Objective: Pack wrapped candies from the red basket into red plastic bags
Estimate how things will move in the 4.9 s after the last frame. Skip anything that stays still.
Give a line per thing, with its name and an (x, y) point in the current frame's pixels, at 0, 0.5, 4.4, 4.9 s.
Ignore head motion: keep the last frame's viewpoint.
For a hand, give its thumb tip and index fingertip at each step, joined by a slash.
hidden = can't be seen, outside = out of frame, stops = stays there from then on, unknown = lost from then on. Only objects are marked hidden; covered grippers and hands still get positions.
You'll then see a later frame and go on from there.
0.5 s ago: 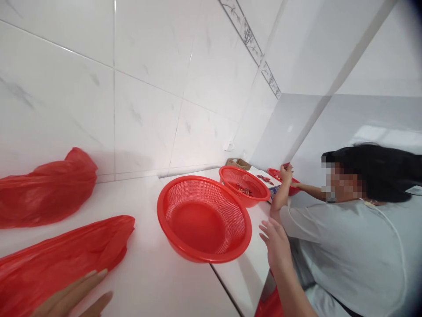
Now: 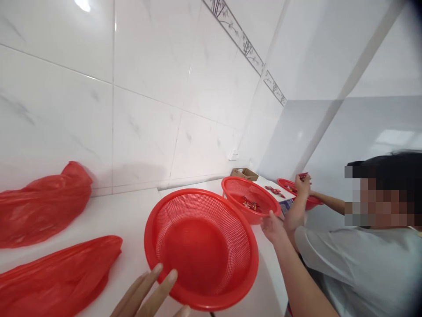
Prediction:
red plastic basket: (251, 199) (276, 182) (233, 192) (233, 192)
bunch of wrapped candies: (251, 204) (274, 185) (29, 306) (29, 306)
right hand: (267, 208)/(271, 215) (304, 198)/(308, 200) (172, 229)/(171, 206) unknown

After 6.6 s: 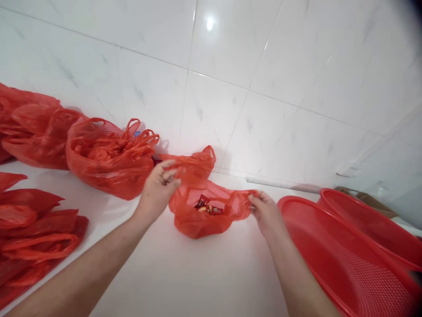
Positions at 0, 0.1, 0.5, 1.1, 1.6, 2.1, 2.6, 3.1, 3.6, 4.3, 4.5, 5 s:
red plastic bag: (206, 211) (210, 201) (211, 206) (205, 211) (211, 205) (215, 207) (215, 209) (216, 212) (216, 215) (220, 226) stops
left hand: (182, 178)/(175, 162) (180, 161)/(171, 142) (174, 162)/(165, 140) (192, 218)/(191, 191) (202, 190)/(203, 188) (208, 184)/(212, 187) (206, 185)/(208, 183) (207, 188)/(206, 191) (208, 186)/(207, 192) (224, 209)/(221, 185) (218, 197)/(221, 199) unknown
right hand: (249, 195)/(250, 194) (265, 187)/(266, 186) (283, 184)/(280, 177) (225, 210)/(227, 186) (233, 189)/(228, 189) (232, 190)/(224, 190) (230, 201)/(226, 192) (231, 193)/(224, 189) (241, 187)/(232, 200) unknown

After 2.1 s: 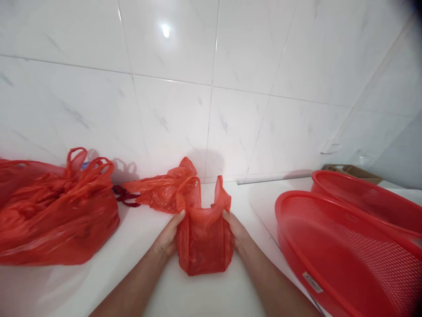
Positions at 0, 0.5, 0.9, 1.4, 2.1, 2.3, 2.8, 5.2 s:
red plastic bag: (205, 238) (206, 240) (207, 244) (208, 250) (214, 265) (213, 262) (211, 261) hidden
left hand: (190, 211)/(196, 210) (188, 211)/(192, 205) (190, 214)/(190, 219) (192, 212)/(191, 221) (216, 239)/(206, 206) (206, 224)/(209, 225) unknown
right hand: (222, 208)/(213, 209) (222, 223)/(215, 212) (220, 214)/(212, 209) (231, 203)/(223, 223) unknown

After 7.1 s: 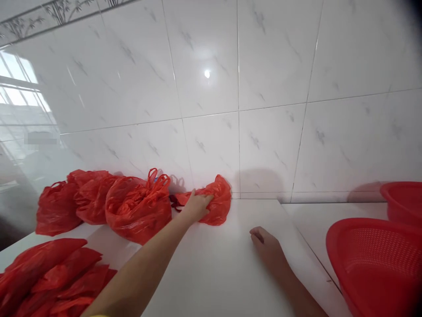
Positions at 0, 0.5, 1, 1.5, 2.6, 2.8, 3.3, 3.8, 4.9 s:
red plastic bag with dark handles: (212, 201) (208, 207) (205, 206) (201, 202) (195, 205) stops
red plastic bag: hidden hidden hidden hidden (139, 185) (132, 167) (206, 178) (247, 244) (250, 236)
crumpled red plastic bag: hidden hidden hidden hidden hidden (126, 188) (186, 187) (204, 257) (189, 229)
left hand: (208, 209)/(214, 199) (219, 241)/(228, 226) (220, 235)/(220, 215) (215, 221)/(213, 204) (136, 182)/(134, 179) (129, 173)/(126, 172) (188, 195)/(194, 194) (204, 276)/(213, 237) (221, 242)/(219, 243)
right hand: (254, 235)/(251, 235) (236, 246)/(234, 222) (238, 245)/(234, 227) (241, 248)/(236, 238) (239, 247)/(236, 242) (239, 249)/(235, 243) (249, 233)/(252, 224) (263, 226)/(260, 226) (277, 225)/(278, 229)

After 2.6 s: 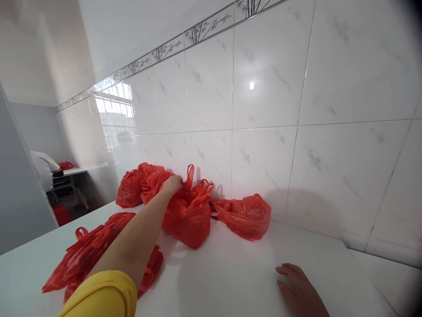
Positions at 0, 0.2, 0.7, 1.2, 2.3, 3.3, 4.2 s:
red plastic bag: (187, 183) (186, 167) (261, 192) (298, 282) (303, 273) (304, 279) (294, 273)
crumpled red plastic bag: hidden (178, 184) (239, 197) (245, 274) (227, 238) stops
left hand: (186, 180)/(184, 177) (183, 171)/(180, 169) (240, 205)/(246, 205) (244, 296)/(256, 256) (263, 265)/(261, 266) (272, 273)/(266, 277) (291, 298)/(292, 264)
right hand: (283, 281)/(277, 272) (282, 282)/(277, 273) (301, 269)/(304, 259) (326, 268)/(318, 266) (347, 275)/(348, 281) (322, 283)/(291, 295) (345, 310)/(351, 309)

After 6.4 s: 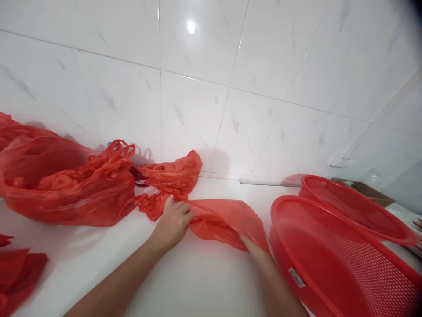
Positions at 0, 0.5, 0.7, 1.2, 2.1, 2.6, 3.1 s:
red plastic bag: (224, 223) (216, 228) (209, 233) (202, 229) (216, 225) (215, 228) (208, 223)
left hand: (184, 216)/(187, 225) (209, 233)/(214, 239) (202, 237)/(207, 219) (195, 239)/(205, 216) (204, 240)/(207, 242) (210, 239)/(208, 246) (203, 235)/(205, 222)

